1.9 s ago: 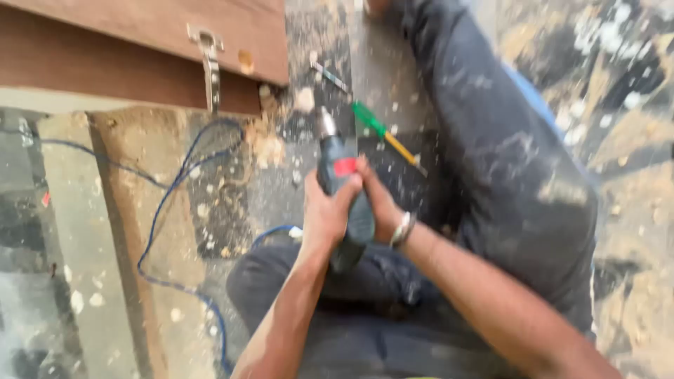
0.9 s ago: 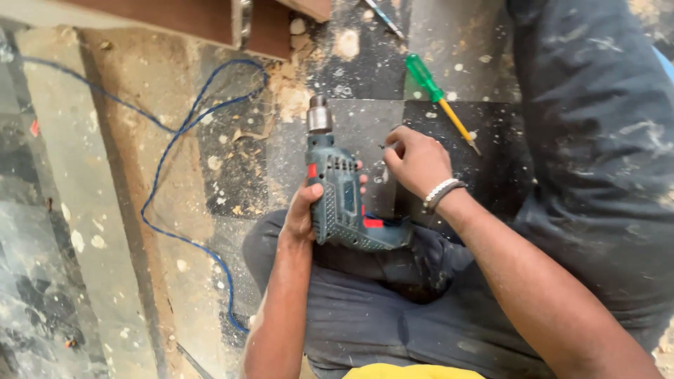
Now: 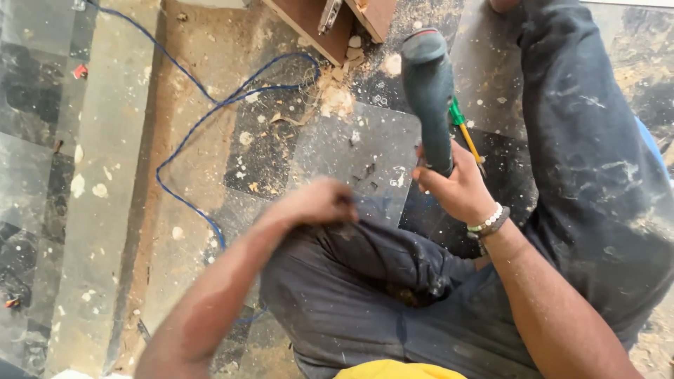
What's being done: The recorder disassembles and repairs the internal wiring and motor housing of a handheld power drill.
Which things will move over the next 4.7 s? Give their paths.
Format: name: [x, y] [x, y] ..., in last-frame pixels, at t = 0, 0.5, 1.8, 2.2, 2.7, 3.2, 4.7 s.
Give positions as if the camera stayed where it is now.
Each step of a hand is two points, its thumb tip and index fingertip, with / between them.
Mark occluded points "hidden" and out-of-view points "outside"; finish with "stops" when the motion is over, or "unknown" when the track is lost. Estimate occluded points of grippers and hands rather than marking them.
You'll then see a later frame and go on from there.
dark teal power drill: [429, 89] [409, 90] [413, 103] [398, 120] [384, 130] [396, 126] [386, 130]
green and yellow screwdriver: [464, 132] [464, 132] [464, 132] [464, 132] [464, 132] [476, 144] [428, 244]
blue twisted power cord: [190, 135] [171, 117] stops
left hand: [351, 217]/[349, 208] [348, 166]/[334, 150] [398, 113]/[433, 114] [372, 90]/[430, 116] [342, 133]/[405, 128] [355, 134]/[395, 135] [360, 141]/[395, 139]
right hand: [413, 173]/[420, 156] [405, 174]/[410, 158] [401, 140]/[411, 124] [416, 207]/[416, 150] [394, 209]/[397, 153] [479, 135]/[458, 128] [447, 287]/[443, 258]

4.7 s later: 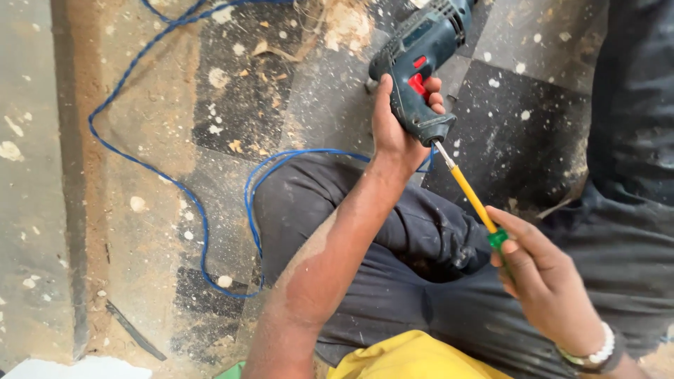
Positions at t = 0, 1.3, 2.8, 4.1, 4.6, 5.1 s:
dark teal power drill: [416, 58] [417, 58] [416, 27] [432, 12] [437, 4] [432, 12]
green and yellow screwdriver: [474, 200] [486, 192] [469, 154] [503, 84] stops
left hand: [381, 74]/[425, 71] [376, 83]/[424, 67] [376, 52]/[418, 44] [380, 53]/[420, 48] [384, 48]/[431, 54] [391, 60]/[433, 67]
right hand: [504, 249]/[492, 216] [515, 231]/[496, 198] [487, 170]/[465, 176] [500, 110]/[510, 100] [422, 116]/[447, 88] [438, 97]/[454, 95]

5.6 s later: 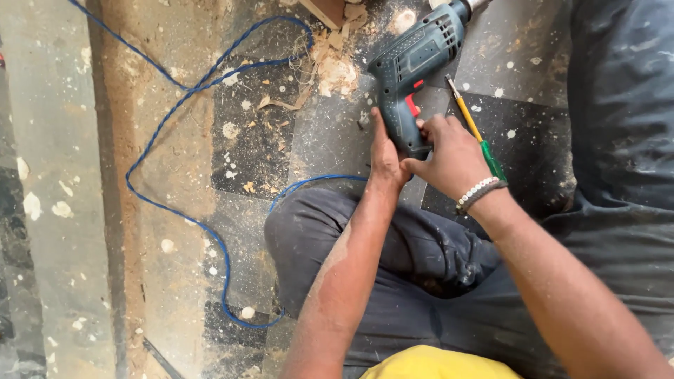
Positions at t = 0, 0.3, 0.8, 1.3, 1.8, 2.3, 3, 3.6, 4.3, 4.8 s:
dark teal power drill: [411, 68] [412, 69] [413, 69] [408, 74] [411, 74] [427, 63] [437, 48] [440, 47] [437, 50] [437, 77]
green and yellow screwdriver: [474, 131] [474, 131] [474, 131] [464, 131] [496, 139] [489, 138] [486, 122] [480, 129] [499, 112] [416, 182]
left hand: [369, 110]/[410, 109] [372, 111]/[408, 109] [374, 112]/[414, 113] [367, 113]/[414, 125] [376, 117]/[413, 126] [385, 114]/[416, 122] [385, 106]/[415, 119] [386, 106]/[420, 118] [394, 111]/[431, 119] [406, 130]/[440, 129]
right hand: [407, 165]/[424, 127] [410, 163]/[424, 131] [410, 165]/[423, 131] [451, 158]/[471, 137] [517, 171]/[523, 148] [517, 152]/[510, 132] [515, 137]/[502, 117] [507, 144]/[497, 127] [515, 140]/[514, 143] [402, 213]/[410, 208]

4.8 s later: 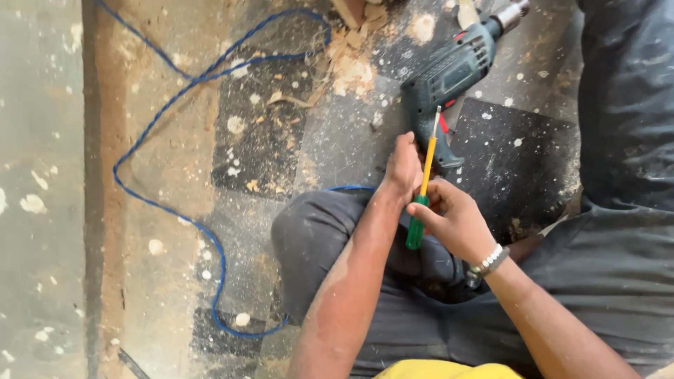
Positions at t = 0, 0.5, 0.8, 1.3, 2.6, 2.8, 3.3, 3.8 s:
dark teal power drill: [448, 82] [419, 73] [427, 60] [432, 56] [429, 61] [428, 61] [431, 63] [435, 61]
green and yellow screwdriver: [425, 179] [355, 105] [356, 114] [359, 113] [359, 107] [362, 109] [350, 103] [355, 109]
left hand: [410, 131]/[441, 133] [351, 115]/[348, 124] [356, 121]/[350, 132] [360, 121]/[354, 129] [366, 107]/[359, 121] [364, 110]/[360, 137] [365, 104]/[350, 112] [369, 103]/[357, 118]
right hand: [410, 208]/[416, 204] [396, 147]/[416, 121] [406, 132]/[430, 102] [413, 133]/[431, 100] [410, 137]/[433, 98] [410, 139]/[433, 98] stops

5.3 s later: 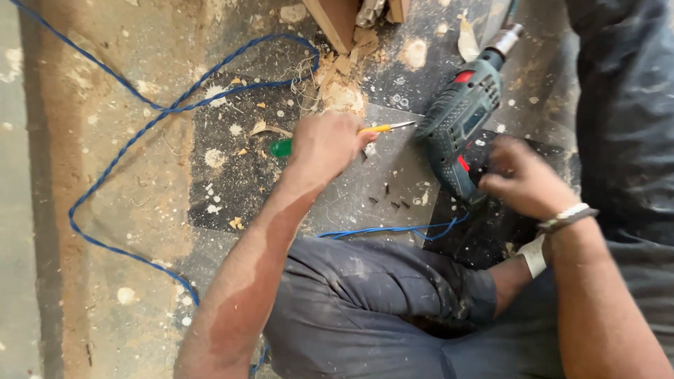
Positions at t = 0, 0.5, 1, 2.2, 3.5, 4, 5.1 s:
dark teal power drill: [461, 116] [457, 111] [449, 134] [444, 137] [454, 126] [450, 124] [451, 131]
green and yellow screwdriver: [358, 134] [351, 127] [356, 178] [379, 185] [367, 142] [365, 136] [365, 145]
left hand: [379, 138]/[357, 140] [371, 131]/[343, 134] [384, 180]/[357, 180] [388, 182]/[376, 208] [394, 140]/[368, 147] [393, 136]/[359, 140] [393, 143]/[374, 146]
right hand: [479, 183]/[492, 141] [455, 108]/[475, 90] [455, 146]/[446, 102] [441, 152]/[442, 101] [438, 160]/[474, 88] [436, 164]/[474, 89] [441, 168]/[477, 93]

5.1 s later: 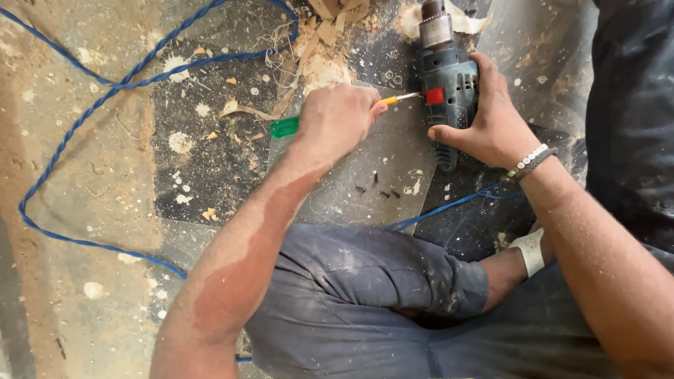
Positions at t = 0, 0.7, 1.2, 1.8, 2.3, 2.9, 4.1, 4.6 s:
green and yellow screwdriver: [356, 109] [355, 112] [353, 109] [353, 107] [360, 105] [381, 112] [387, 114] [350, 144]
left hand: [386, 108]/[365, 111] [391, 103]/[369, 109] [393, 104]/[371, 108] [392, 102]/[368, 110] [395, 101]/[371, 105] [394, 106]/[388, 132] [397, 113]/[391, 137] [388, 140]/[367, 142]
right hand: [436, 136]/[478, 51] [434, 135]/[477, 51] [437, 140]/[474, 58] [434, 98]/[468, 62] [433, 142]/[482, 58] [438, 143]/[480, 54] [435, 150]/[478, 58] [433, 154]/[496, 70]

